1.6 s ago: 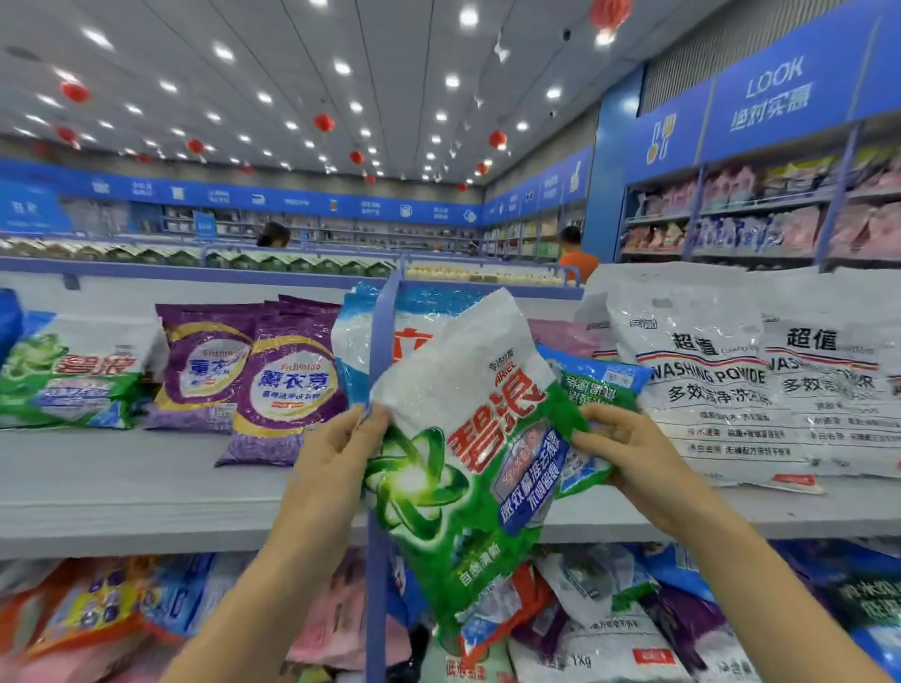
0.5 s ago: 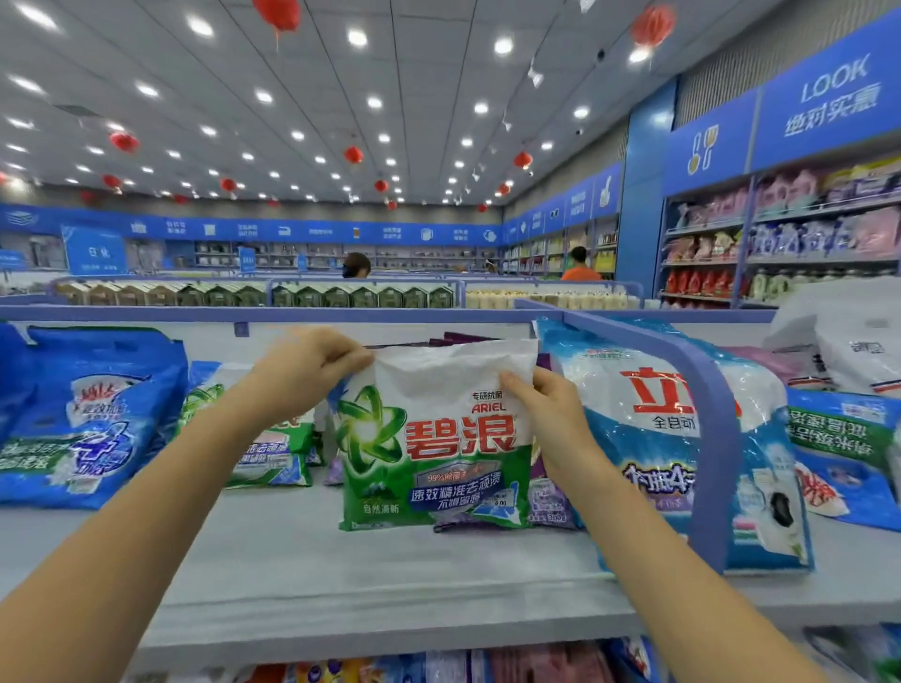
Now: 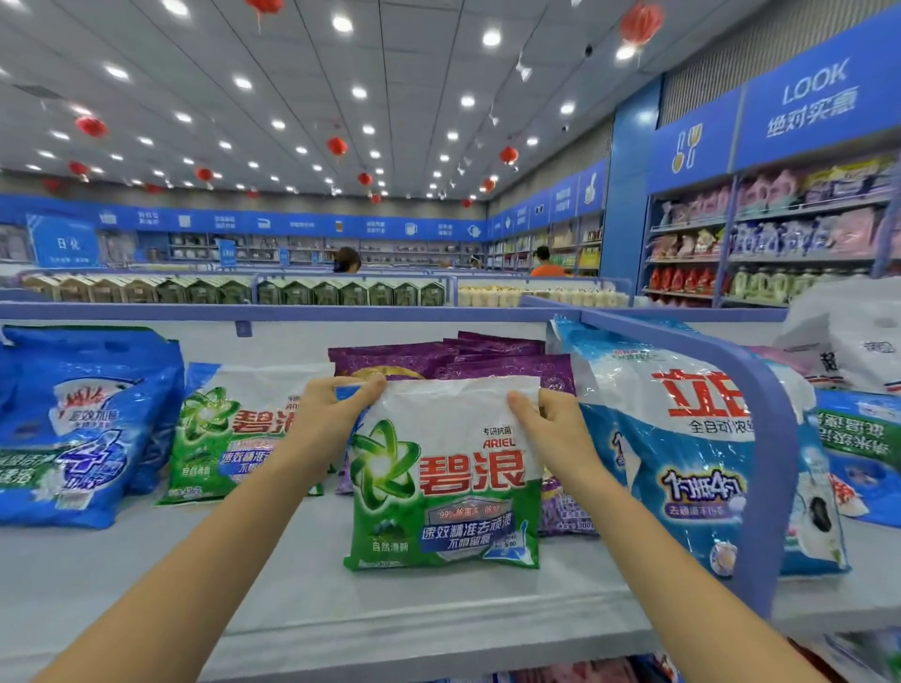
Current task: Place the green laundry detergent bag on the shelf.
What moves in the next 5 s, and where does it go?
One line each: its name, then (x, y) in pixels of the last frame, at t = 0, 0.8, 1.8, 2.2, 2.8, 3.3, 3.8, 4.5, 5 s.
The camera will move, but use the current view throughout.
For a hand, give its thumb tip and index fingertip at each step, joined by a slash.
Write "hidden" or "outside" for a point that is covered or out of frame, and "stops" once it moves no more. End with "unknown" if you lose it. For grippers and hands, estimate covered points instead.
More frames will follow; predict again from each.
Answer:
green and white Ariel detergent bag: (445, 473) (433, 455) (258, 446) (248, 452) (243, 453) (254, 447) stops
left hand: (385, 372)/(387, 405) (384, 462)/(376, 455) (178, 432)/(193, 449) (181, 435)/(196, 459) (155, 408)/(163, 428) (64, 436)/(69, 446) (313, 668)/outside outside outside
right hand: (510, 390)/(519, 424) (522, 393)/(505, 399) (293, 460)/(307, 441) (279, 459)/(288, 442) (301, 429)/(320, 419) (395, 458)/(360, 454) outside unknown

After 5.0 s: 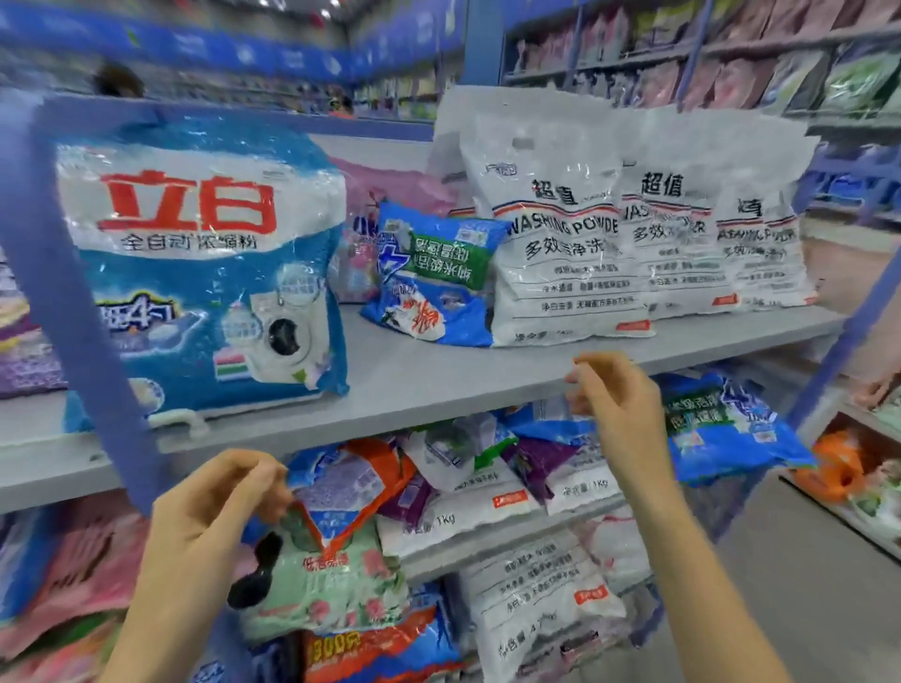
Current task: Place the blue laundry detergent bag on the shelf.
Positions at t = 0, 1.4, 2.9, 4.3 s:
blue Diao detergent bag: (434, 276) (475, 316) (423, 250) (414, 270)
left hand: (276, 455)/(288, 474) (467, 303)/(453, 310) (359, 161)/(356, 202) (407, 332)/(372, 335)
right hand: (575, 364)/(568, 363) (539, 227)/(576, 255) (501, 162)/(496, 174) (489, 145)/(478, 206)

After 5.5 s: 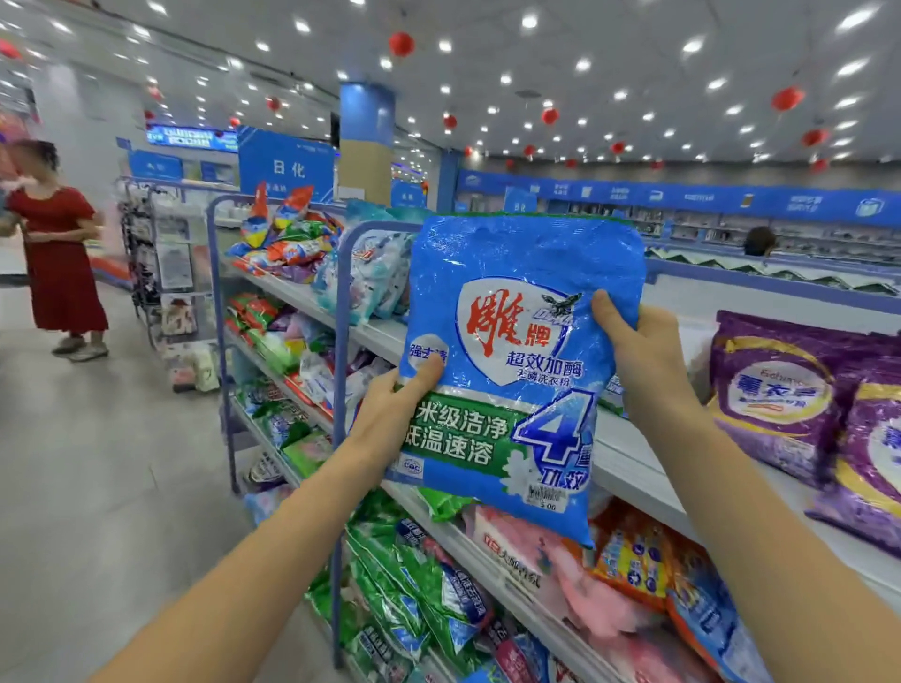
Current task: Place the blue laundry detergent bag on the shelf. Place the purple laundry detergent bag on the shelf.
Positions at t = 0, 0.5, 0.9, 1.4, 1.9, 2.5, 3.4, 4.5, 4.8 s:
blue Diao detergent bag: (514, 366) (488, 293) (513, 290) (521, 317) (525, 303) stops
left hand: (443, 352)/(446, 383) (446, 285)/(448, 307) (481, 277)/(480, 293) (493, 295)/(489, 306) (462, 274)/(471, 277) (227, 311)/(249, 325) (77, 321)/(86, 323) (226, 264)/(224, 262) (231, 256)/(230, 256)
right hand: (592, 292)/(581, 313) (498, 318)/(510, 321) (516, 314)/(520, 313) (516, 337)/(529, 334) (524, 308)/(542, 297) (346, 346)/(361, 356) (187, 309)/(208, 326) (278, 274)/(295, 270) (290, 263)/(301, 269)

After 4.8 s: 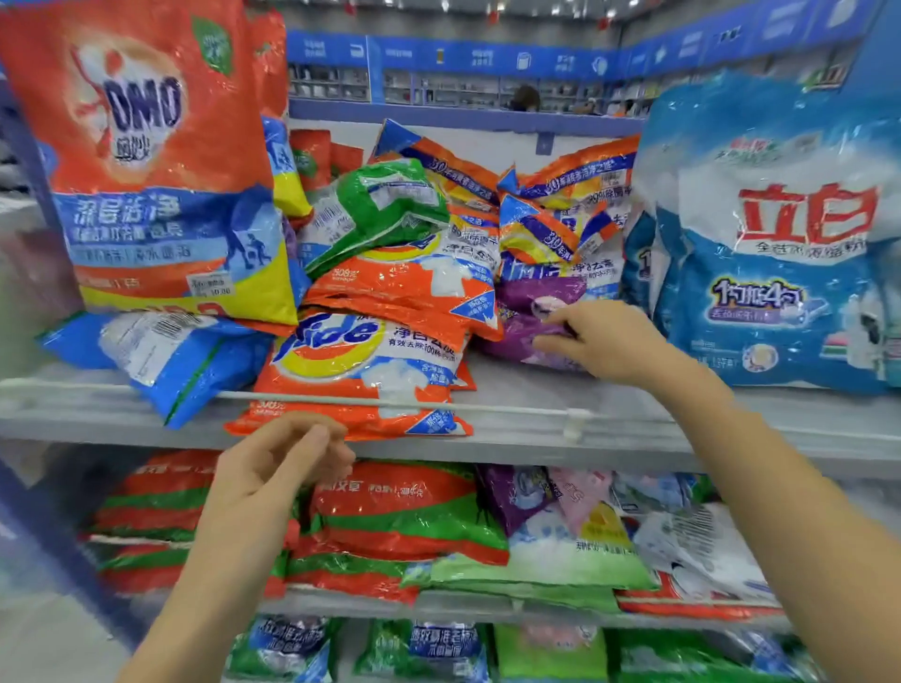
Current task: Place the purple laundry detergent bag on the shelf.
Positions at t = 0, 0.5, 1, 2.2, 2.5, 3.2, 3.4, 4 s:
purple lavender detergent bag: (538, 318) (676, 235) (627, 240) (642, 257) (703, 251) outside outside outside
left hand: (344, 429)/(352, 438) (583, 355)/(582, 349) (559, 207)/(553, 200) (590, 337)/(579, 303) (659, 335)/(642, 278) outside outside outside
right hand: (528, 334)/(548, 337) (853, 153)/(819, 173) (787, 262)/(755, 282) (771, 142)/(776, 142) (851, 117)/(859, 113) outside unknown

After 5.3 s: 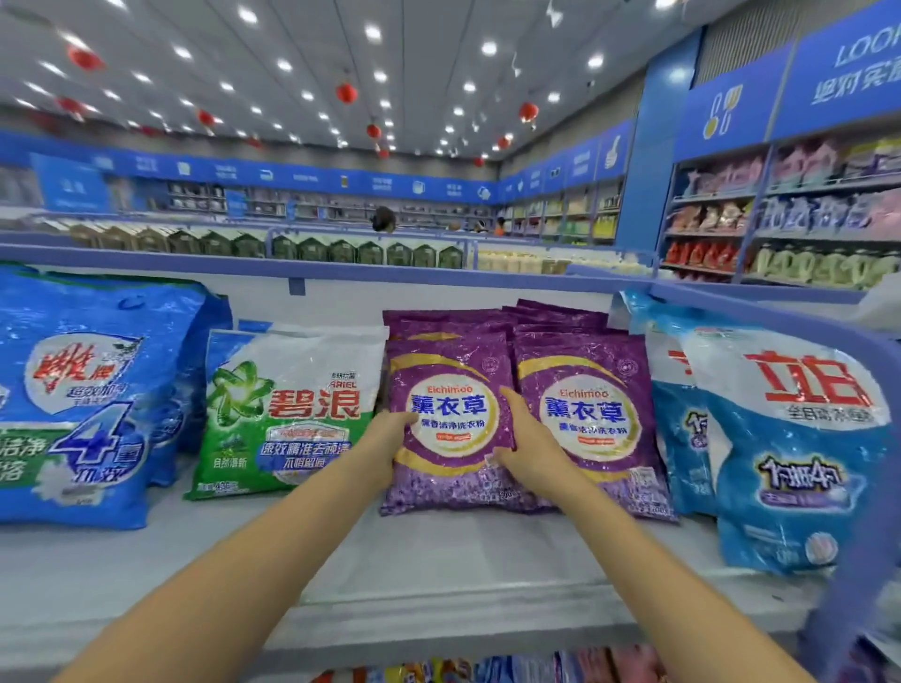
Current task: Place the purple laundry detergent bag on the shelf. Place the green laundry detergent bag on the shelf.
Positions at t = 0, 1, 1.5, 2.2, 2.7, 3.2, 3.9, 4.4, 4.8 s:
purple lavender detergent bag: (450, 420) (450, 406) (457, 399) stops
left hand: (419, 418)/(421, 417) (312, 399)/(310, 382) outside unknown
right hand: (491, 445)/(494, 387) (483, 419)/(491, 380) (174, 471)/(143, 500) unknown

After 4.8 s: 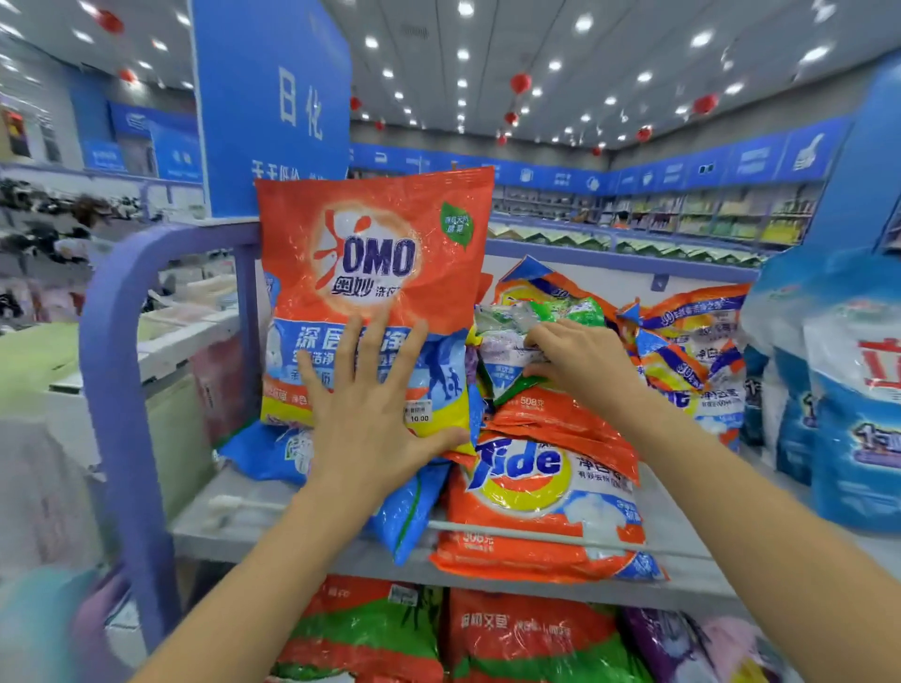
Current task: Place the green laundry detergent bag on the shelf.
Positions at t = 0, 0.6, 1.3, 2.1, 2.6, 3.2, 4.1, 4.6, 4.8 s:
green and white Ariel detergent bag: (532, 338) (725, 368) outside outside outside outside outside outside outside
left hand: (470, 428)/(420, 324) (570, 436)/(518, 329) outside unknown
right hand: (528, 387)/(537, 353) (811, 347)/(796, 337) outside unknown

